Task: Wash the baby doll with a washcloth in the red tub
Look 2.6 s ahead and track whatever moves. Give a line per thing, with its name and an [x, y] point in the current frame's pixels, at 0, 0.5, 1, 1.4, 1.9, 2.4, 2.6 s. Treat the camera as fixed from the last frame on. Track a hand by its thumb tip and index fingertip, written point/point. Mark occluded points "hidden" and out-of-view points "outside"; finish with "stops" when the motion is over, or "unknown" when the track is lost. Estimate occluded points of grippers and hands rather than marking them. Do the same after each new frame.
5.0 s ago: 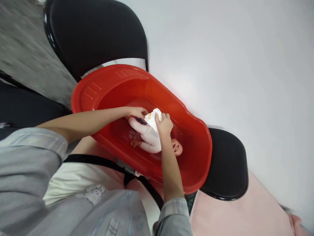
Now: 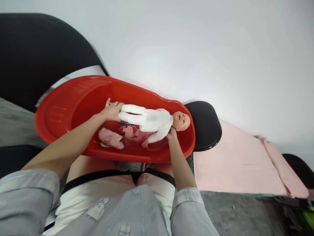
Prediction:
baby doll with white body: [155, 121] [193, 139] [259, 189] [243, 168] [235, 165] stops
left hand: [122, 119]/[124, 106] [146, 132]/[153, 109] [196, 182]/[205, 157] [199, 167]/[207, 152] [202, 166]/[207, 156] [168, 154]/[171, 153] [166, 156]/[168, 152]

